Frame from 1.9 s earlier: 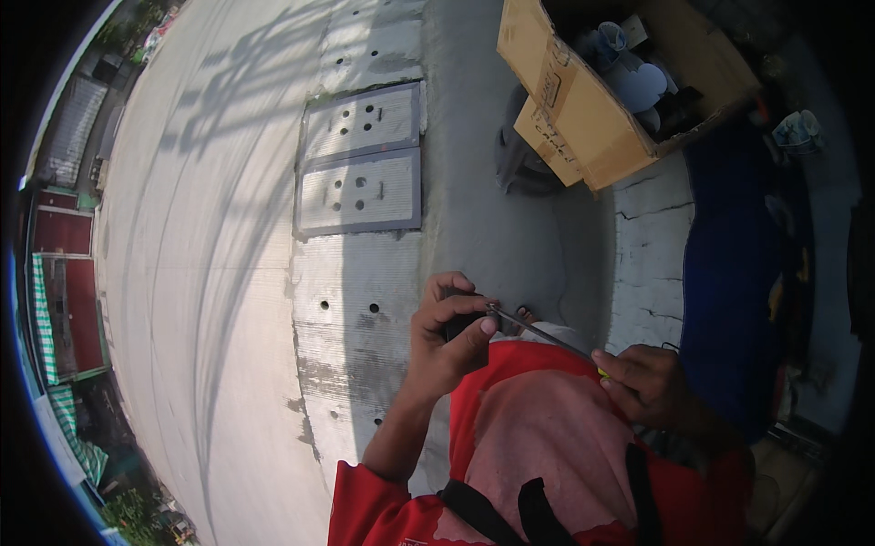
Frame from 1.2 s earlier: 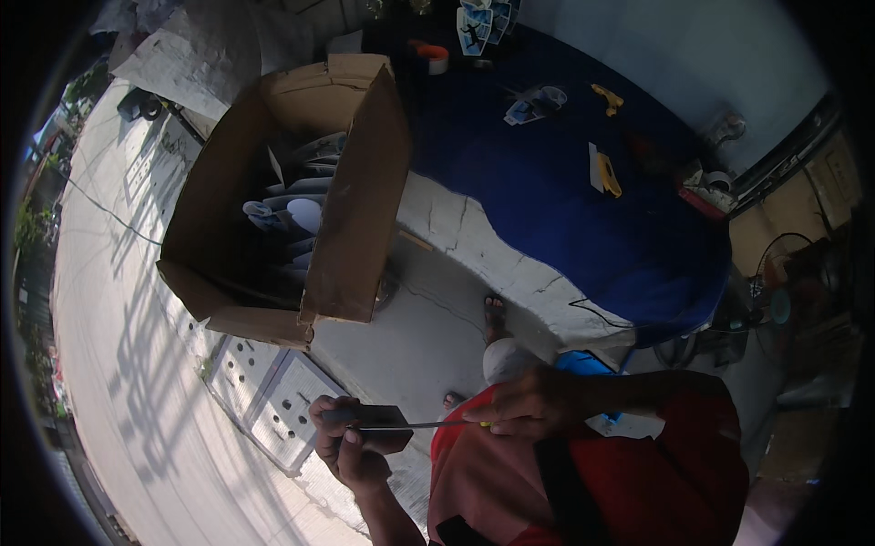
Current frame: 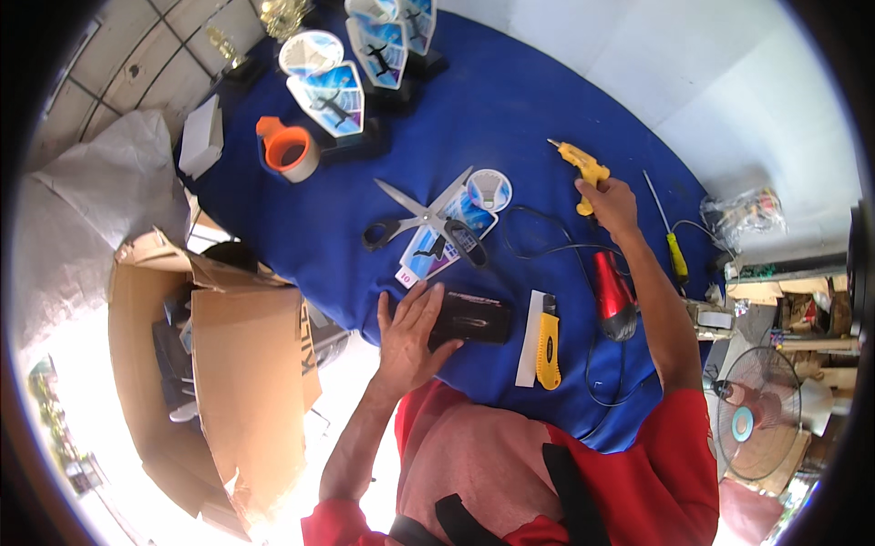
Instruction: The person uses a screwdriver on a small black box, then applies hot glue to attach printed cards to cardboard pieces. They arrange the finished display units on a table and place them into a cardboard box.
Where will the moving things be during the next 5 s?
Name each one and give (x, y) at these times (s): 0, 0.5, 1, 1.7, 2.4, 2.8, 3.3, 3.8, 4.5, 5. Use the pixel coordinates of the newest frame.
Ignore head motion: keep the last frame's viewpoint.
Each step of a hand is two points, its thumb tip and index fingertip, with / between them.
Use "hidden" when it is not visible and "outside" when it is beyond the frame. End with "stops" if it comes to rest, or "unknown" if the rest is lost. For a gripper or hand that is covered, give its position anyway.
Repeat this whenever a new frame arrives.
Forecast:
black trophy base: (470, 318) (474, 317) (473, 327) (468, 340) (469, 327) stops
yellow hot glue gun: (585, 169) (555, 246) (541, 317) (554, 319) (505, 330) (504, 333) (507, 335) (509, 334) (512, 343) (509, 342)
left hand: (456, 346)/(442, 289) (458, 346)/(439, 289) (455, 352)/(445, 303) (447, 361)/(436, 340) (451, 352)/(447, 297) stops
right hand: (581, 185)/(594, 201) (576, 279)/(572, 244) (547, 343)/(562, 317) (556, 346)/(578, 320) (537, 347)/(524, 320) (531, 349)/(524, 325) (529, 357)/(526, 331) (535, 354)/(530, 332) (540, 365)/(537, 340) (543, 366)/(536, 333)

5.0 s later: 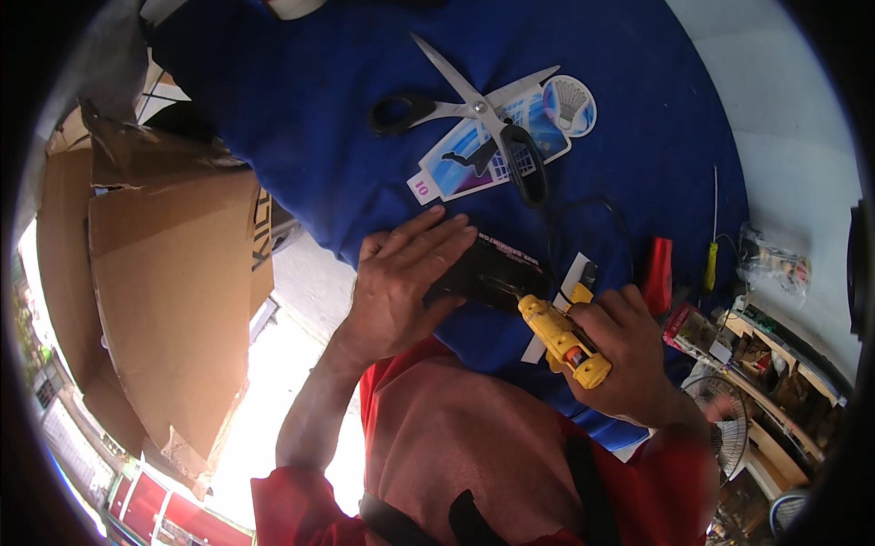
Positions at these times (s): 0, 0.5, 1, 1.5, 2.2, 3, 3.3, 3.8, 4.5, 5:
yellow hot glue gun: (563, 340) (568, 330) (570, 333) (565, 340) (560, 327) (565, 340) (568, 332) (581, 325) (575, 321) (576, 336)
right hand: (567, 354)/(577, 317) (572, 347)/(576, 317) (572, 349)/(578, 319) (570, 348)/(575, 317) (566, 344)/(568, 311) (575, 352)/(577, 321) (572, 350)/(578, 318) (577, 343)/(584, 312) (564, 335)/(580, 309) (574, 348)/(585, 314)

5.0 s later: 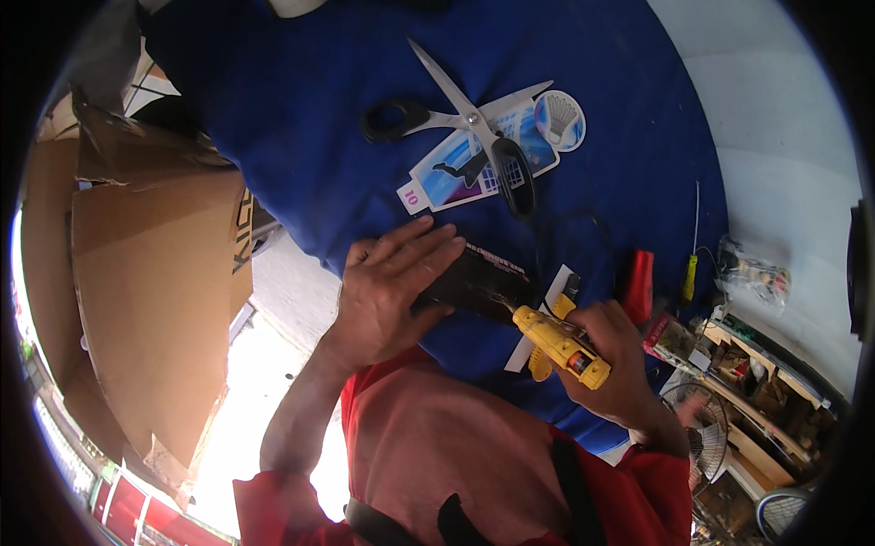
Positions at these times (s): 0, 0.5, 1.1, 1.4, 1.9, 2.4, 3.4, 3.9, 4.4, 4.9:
yellow hot glue gun: (559, 345) (705, 316) (663, 115) (646, 124) stops
printed badminton trophy card: (492, 154) (492, 154) (506, 137) (402, 187) (647, 325) (636, 361) (557, 404) (565, 386) (560, 384) (552, 395)
black-handled scissors: (473, 120) (473, 120) (464, 106) (384, 80) (472, 116) stops
left hand: (435, 312)/(457, 243) (442, 262)/(444, 207) (416, 170)/(415, 162) (289, 228)/(305, 223) (524, 297)/(543, 287) (407, 275)/(440, 257) (574, 438)/(569, 438) (562, 413)/(544, 411) (554, 407)/(545, 413) (536, 402)/(535, 395)
right hand: (558, 357)/(568, 324) (673, 338)/(680, 301) (639, 116)/(666, 107) (647, 152)/(675, 133) (613, 347)/(621, 308) (578, 355)/(584, 326) (533, 391)/(523, 370) (511, 370)/(515, 350) (504, 378)/(507, 348) (494, 363)/(500, 326)

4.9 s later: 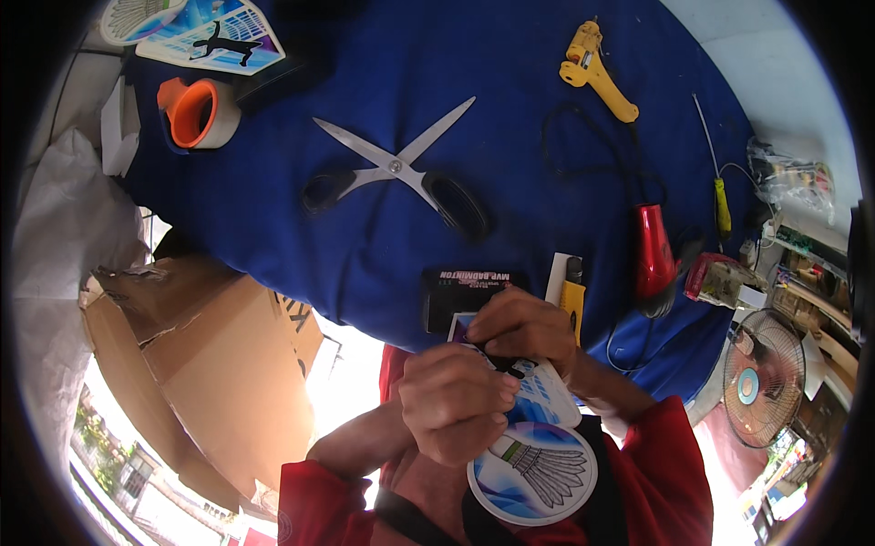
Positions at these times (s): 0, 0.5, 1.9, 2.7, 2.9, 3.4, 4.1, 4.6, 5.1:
black trophy base: (470, 298) (466, 341) (405, 293) outside outside outside stops
printed badminton trophy card: (526, 409) (559, 200) (649, 132) outside outside outside hidden hidden hidden
badminton trophy with black base: (219, 41) (219, 41) (219, 41) (219, 41) (219, 41) outside outside stops
badminton trophy with black base: hidden hidden (172, 343) (172, 343) (172, 343) (172, 343) (172, 343) (140, 352) hidden
left hand: (517, 415)/(497, 416) (528, 392)/(383, 376) (270, 269)/(354, 168) (218, 294)/(184, 260) (251, 99)/(217, 78) outside (152, 384)/(132, 353) (176, 363)/(143, 336) unknown
right hand: (485, 379)/(479, 347) (561, 278)/(507, 165) (599, 296)/outside outside outside outside unknown

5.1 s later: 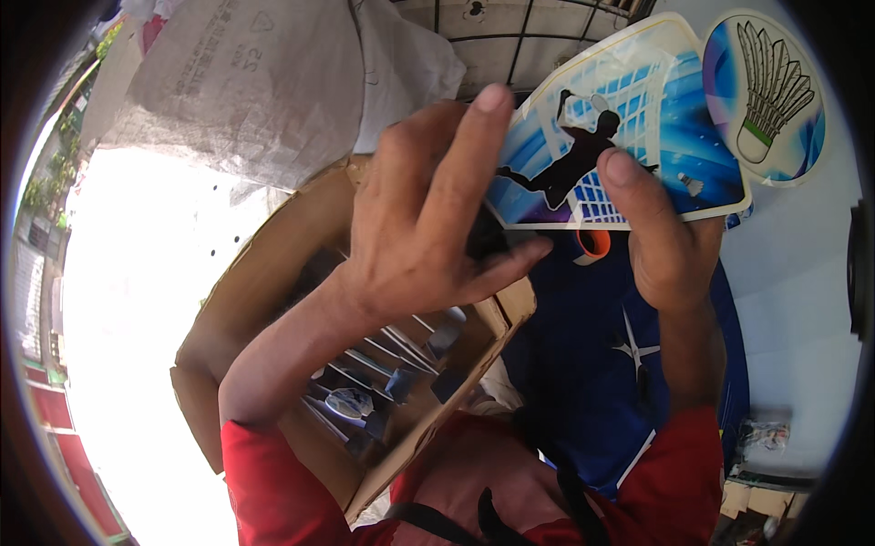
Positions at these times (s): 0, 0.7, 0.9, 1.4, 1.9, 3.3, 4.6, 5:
orange tape dispenser: (592, 246) (592, 246) (592, 246) (592, 246) (574, 223) (556, 174) stops
badminton trophy with black base: (622, 143) (686, 240) (667, 225) (682, 215) stops
badminton trophy with black base: hidden (407, 273) (357, 213) (670, 216) (662, 245) (639, 218) stops
badminton trophy with black base: hidden hidden hidden hidden hidden (387, 299) (775, 253) (793, 285)
badminton trophy with black base: hidden hidden hidden hidden hidden hidden (392, 337) (538, 318)
badminton trophy with black base: hidden hidden hidden hidden hidden hidden (275, 245) (423, 250)
left hand: (475, 226)/(452, 119) (387, 269)/(390, 259) (347, 211)/(341, 187) (664, 231)/(643, 192) (544, 238)/(551, 231) (374, 328)/(386, 314) (249, 266)/(253, 257) (354, 265)/(364, 224)
right hand: (640, 156)/(641, 126) (669, 246)/(667, 238) (645, 240)/(647, 229) (645, 296)/(642, 269) (643, 257)/(640, 249) (555, 316)/(562, 310) (762, 275)/(762, 237) (772, 291)/(773, 287)

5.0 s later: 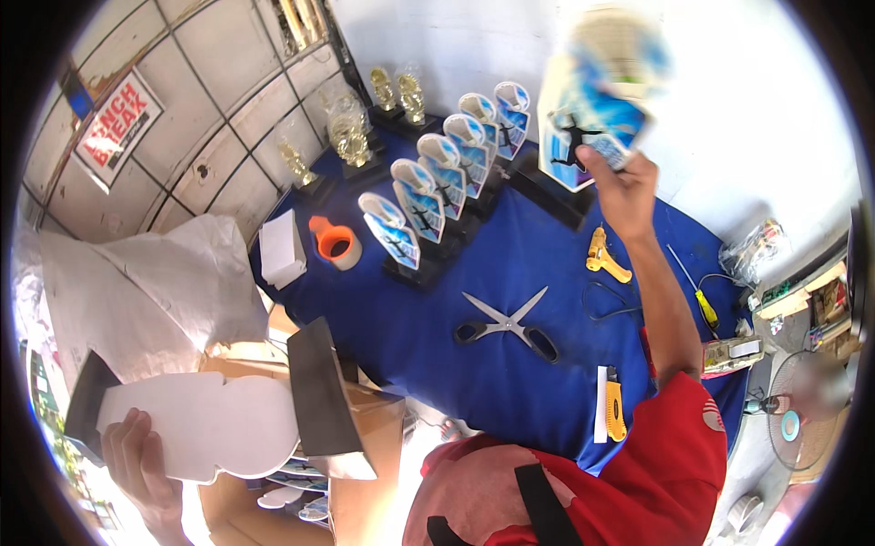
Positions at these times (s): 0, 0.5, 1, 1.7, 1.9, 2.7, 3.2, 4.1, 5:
yellow hot glue gun: (602, 255) (602, 255) (602, 255) (602, 255) (602, 255) (602, 255) (602, 255) (641, 270) hidden
badminton trophy with black base: (588, 126) (583, 92) (592, 100) stops
badminton trophy with black base: (304, 404) (569, 182) (648, 207) (643, 123) (604, 178) (603, 144) (581, 147) (587, 130) (587, 130)
badminton trophy with black base: (185, 423) (452, 309) (513, 301) (517, 182) (555, 145) (510, 143) (529, 164) (565, 174) (565, 174)
left hand: (166, 445)/(147, 434) (467, 253)/(446, 208) (548, 261)/(538, 239) (495, 194)/(497, 175) (536, 146)/(536, 133) (494, 127)/(495, 129) (502, 149)/(507, 142) (537, 154)/(506, 113) (137, 426)/(92, 366)
right hand: (587, 151)/(587, 144) (588, 146)/(597, 144) (643, 190)/(627, 137) (705, 180)/(688, 172) (647, 202)/(632, 190) (583, 170)/(577, 168) (571, 189)/(581, 178) (648, 297)/(649, 280) (698, 285)/(702, 276)

